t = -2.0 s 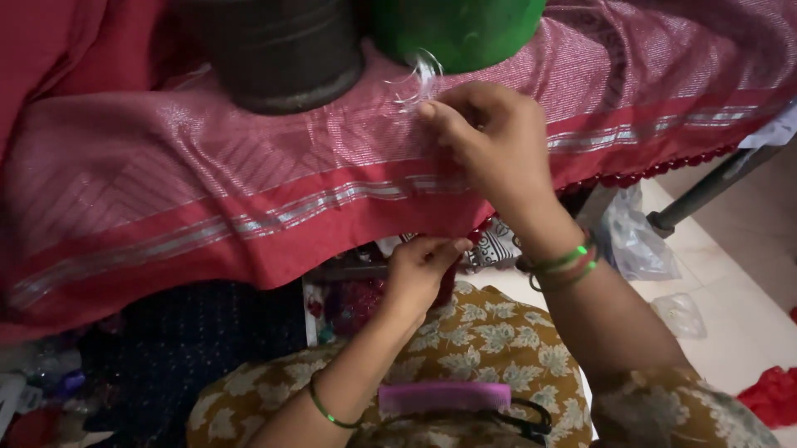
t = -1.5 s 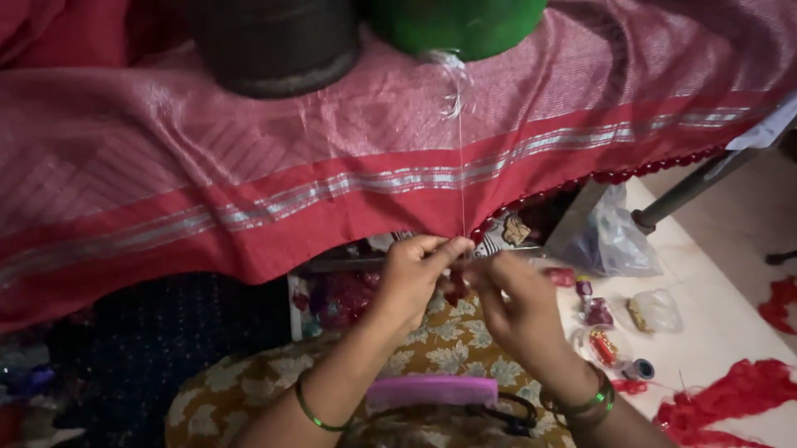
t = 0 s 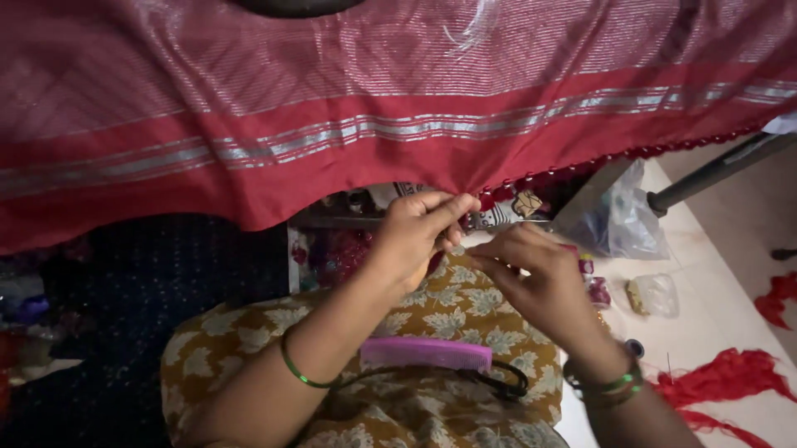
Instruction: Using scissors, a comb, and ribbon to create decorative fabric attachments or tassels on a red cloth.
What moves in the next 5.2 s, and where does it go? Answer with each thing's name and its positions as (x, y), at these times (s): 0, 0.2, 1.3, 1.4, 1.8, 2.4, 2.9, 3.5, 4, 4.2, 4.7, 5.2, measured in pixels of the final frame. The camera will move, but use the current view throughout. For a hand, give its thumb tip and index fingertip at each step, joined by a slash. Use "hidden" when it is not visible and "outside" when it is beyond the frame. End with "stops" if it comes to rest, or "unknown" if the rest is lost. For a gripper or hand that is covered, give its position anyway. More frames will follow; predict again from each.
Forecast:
dark red thread tassel: (435, 263) (433, 261) (425, 248) (433, 258) (438, 259) (444, 260) (447, 249) (450, 237) (435, 248) (455, 233) (440, 243) (445, 230)
strand of silver thread: (457, 249) (494, 227) hidden hidden hidden hidden hidden (453, 200) stops
left hand: (463, 203)/(474, 209) (475, 216)/(483, 217) (450, 195)/(450, 192) (451, 201)/(450, 193) (447, 211)/(444, 201) (448, 212)/(449, 207) (443, 209)/(437, 202) (449, 208)/(442, 202) (453, 213)/(445, 205) (435, 201)/(428, 196) (458, 209)/(447, 208) (444, 200)/(440, 203)
right hand: (481, 259)/(480, 241) (514, 229)/(509, 219) (467, 180)/(462, 172) (472, 208)/(470, 189) (465, 199)/(438, 183) (476, 219)/(470, 194) (451, 188)/(428, 182) (468, 197)/(467, 199) (469, 200)/(465, 201) (466, 204)/(468, 204) (466, 202)/(467, 197) (464, 202)/(468, 198)

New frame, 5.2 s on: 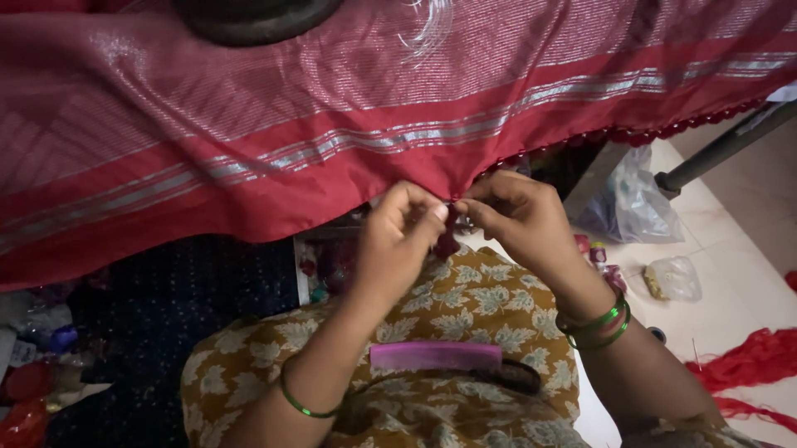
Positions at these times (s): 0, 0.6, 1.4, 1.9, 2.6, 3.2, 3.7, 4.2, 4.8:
dark red thread tassel: (446, 239) hidden hidden (447, 255) (454, 249) (445, 251) (437, 253) (438, 252) (455, 256)
strand of silver thread: (448, 203) hidden hidden (462, 214) (458, 214) (469, 216) (443, 199) (459, 220) (459, 213)
left hand: (442, 209)/(438, 212) (465, 225)/(459, 219) (453, 228)/(449, 225) (468, 248)/(467, 235) (442, 214)/(433, 218) (462, 222)/(459, 216) (440, 215)/(442, 218) (451, 217)/(447, 215) (436, 220)/(449, 203)
right hand: (464, 209)/(467, 204) (490, 220)/(473, 206) (469, 227)/(468, 209) (474, 231)/(474, 227) (490, 226)/(474, 213) (485, 234)/(483, 219) (458, 224)/(458, 190) (474, 221)/(468, 204) (495, 212)/(502, 215)

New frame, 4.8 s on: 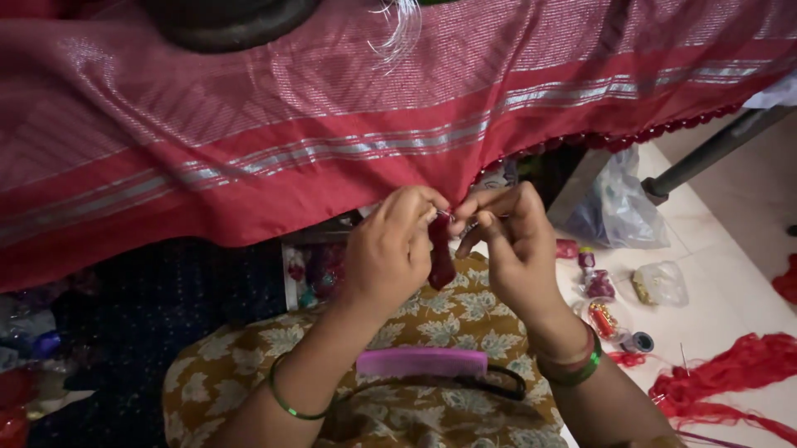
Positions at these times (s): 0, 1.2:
dark red thread tassel: (440, 256) (417, 183)
strand of silver thread: (443, 214) (418, 179)
black-handled scissors: (496, 382) (519, 398)
left hand: (420, 221)/(433, 203) (421, 194)/(416, 194)
right hand: (479, 212)/(486, 215) (543, 432)/(532, 399)

